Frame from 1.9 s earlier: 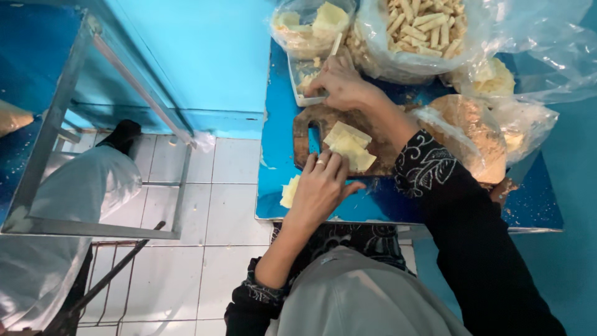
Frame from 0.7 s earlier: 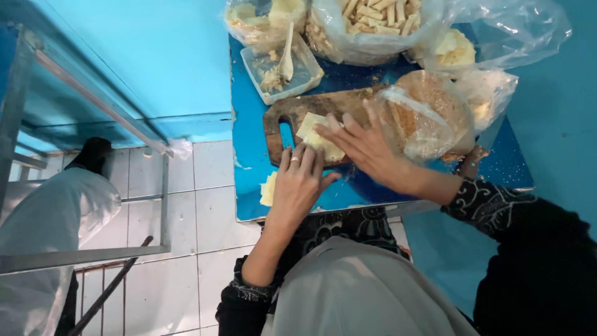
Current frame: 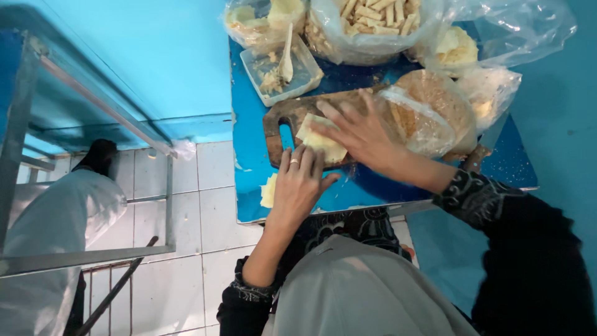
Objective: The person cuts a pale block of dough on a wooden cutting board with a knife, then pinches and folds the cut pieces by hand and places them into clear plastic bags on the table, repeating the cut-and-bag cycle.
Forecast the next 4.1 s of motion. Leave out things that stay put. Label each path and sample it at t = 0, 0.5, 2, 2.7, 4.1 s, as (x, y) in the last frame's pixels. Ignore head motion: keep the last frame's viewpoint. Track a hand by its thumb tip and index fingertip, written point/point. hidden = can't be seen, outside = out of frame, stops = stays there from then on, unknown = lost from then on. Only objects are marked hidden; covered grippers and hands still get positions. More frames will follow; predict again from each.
left hand: (337, 177)/(317, 150) (333, 179)/(317, 153) (302, 157)/(299, 157) (309, 158)/(311, 147) (314, 151)/(309, 145)
right hand: (336, 137)/(310, 120) (416, 149)/(405, 131) (344, 154)/(351, 144) (339, 153)/(341, 147) (326, 150)/(331, 143)

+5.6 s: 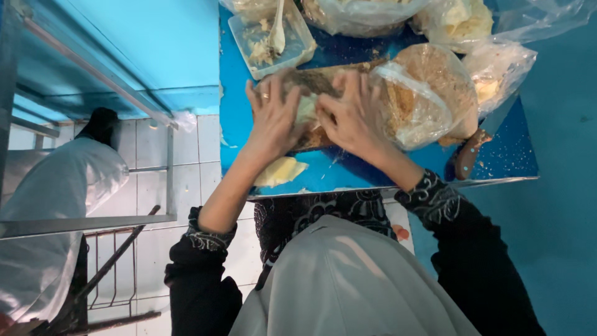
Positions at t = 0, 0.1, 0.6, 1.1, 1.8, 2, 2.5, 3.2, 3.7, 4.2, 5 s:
pale yellow dough wrapper: (312, 105) (312, 98) (315, 92) hidden hidden hidden hidden hidden hidden hidden hidden
left hand: (307, 125)/(305, 98) (308, 127)/(303, 89) (310, 125)/(292, 93) (304, 114)/(297, 105) (290, 129)/(283, 123) (293, 127)/(281, 120) (294, 127)/(287, 124) (294, 124)/(294, 111) (290, 126)/(298, 107) (298, 120)/(301, 108) (302, 138)/(296, 125)
right hand: (320, 113)/(323, 108) (320, 101)/(322, 94) (315, 100)/(324, 90) outside (402, 111)/(402, 107) (394, 107)/(402, 101) (314, 123)/(312, 111) (325, 124)/(329, 116) (330, 118)/(327, 112) (324, 120)/(320, 112) (317, 116)/(324, 112)

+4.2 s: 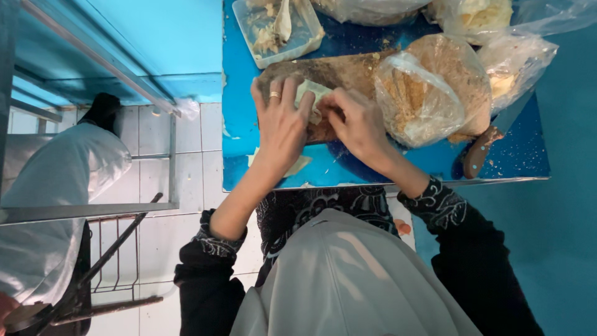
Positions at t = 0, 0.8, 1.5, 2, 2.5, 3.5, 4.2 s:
pale yellow dough wrapper: (315, 106) (312, 108) (315, 106) (318, 106) (317, 101) (311, 90) (325, 138)
left hand: (303, 110)/(307, 98) (306, 129)/(300, 115) (312, 117)/(307, 111) (315, 106)/(308, 103) (312, 111)/(311, 105) (307, 112)/(302, 84) (306, 140)/(304, 132)
right hand: (329, 111)/(326, 102) (323, 106)/(330, 102) (325, 118)/(330, 108) (325, 116)/(331, 107) (324, 108)/(329, 99) (318, 93)/(325, 79) (329, 137)/(332, 129)

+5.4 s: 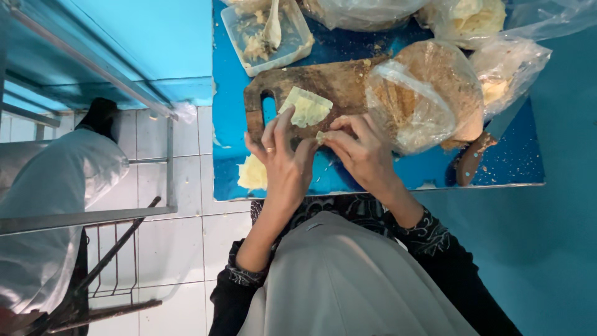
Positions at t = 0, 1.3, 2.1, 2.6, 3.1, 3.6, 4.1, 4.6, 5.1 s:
pale yellow dough wrapper: (319, 137) (318, 135) (316, 122) (318, 127) (313, 137) (256, 141) (265, 139) (276, 140) (285, 142)
left hand: (315, 148)/(310, 147) (314, 138)/(310, 132) (310, 118)/(298, 111) (307, 129)/(305, 111) (312, 145)/(307, 136) (253, 145)/(240, 131) (262, 143)/(248, 127) (278, 146)/(262, 128) (286, 148)/(272, 130)
right hand: (326, 145)/(328, 136) (324, 138)/(329, 127) (323, 117)/(331, 113) (328, 129)/(328, 122) (327, 140)/(318, 132) (292, 62)/(284, 44) (283, 73)/(276, 51) (306, 145)/(277, 139) (320, 146)/(288, 136)

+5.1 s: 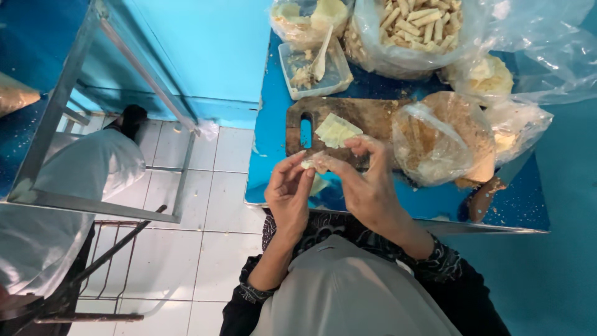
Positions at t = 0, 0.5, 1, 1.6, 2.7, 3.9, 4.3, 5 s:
pale yellow dough wrapper: (313, 163) (310, 164) (327, 167) (373, 81) hidden hidden hidden hidden
left hand: (312, 171)/(301, 152) (310, 170)/(305, 155) (324, 172)/(319, 165) (315, 160)/(305, 143) (315, 143)/(309, 137) (326, 138)/(320, 136) (323, 133)/(329, 126) (326, 136)/(328, 124)
right hand: (346, 171)/(322, 156) (360, 171)/(327, 164) (330, 175)/(346, 146) (389, 84)/(412, 62) (428, 149)/(421, 140) (331, 144)/(326, 126) (353, 138)/(359, 127) (346, 135)/(344, 129)

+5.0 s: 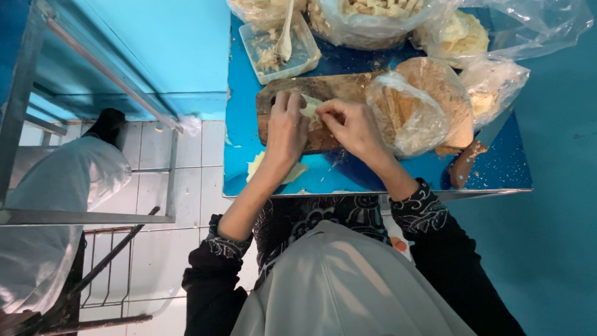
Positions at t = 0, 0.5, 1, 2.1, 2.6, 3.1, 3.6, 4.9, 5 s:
pale yellow dough wrapper: (312, 110) (312, 112) (310, 107) (312, 107) (309, 106) (309, 107) (307, 104) (307, 98) (305, 94)
left hand: (303, 119)/(303, 105) (301, 124)/(299, 120) (305, 114)/(303, 109) (308, 115)/(302, 111) (308, 121)/(300, 114) (306, 121)/(300, 116) (305, 116)/(300, 111) (305, 119)/(301, 91) (306, 119)/(301, 91)
right hand: (323, 115)/(320, 109) (323, 134)/(322, 117) (313, 118)/(317, 107) (319, 117)/(324, 108) (316, 120)/(322, 115) (315, 114)/(318, 108) (313, 119)/(315, 110) (313, 103)/(319, 95) (310, 92)/(322, 89)

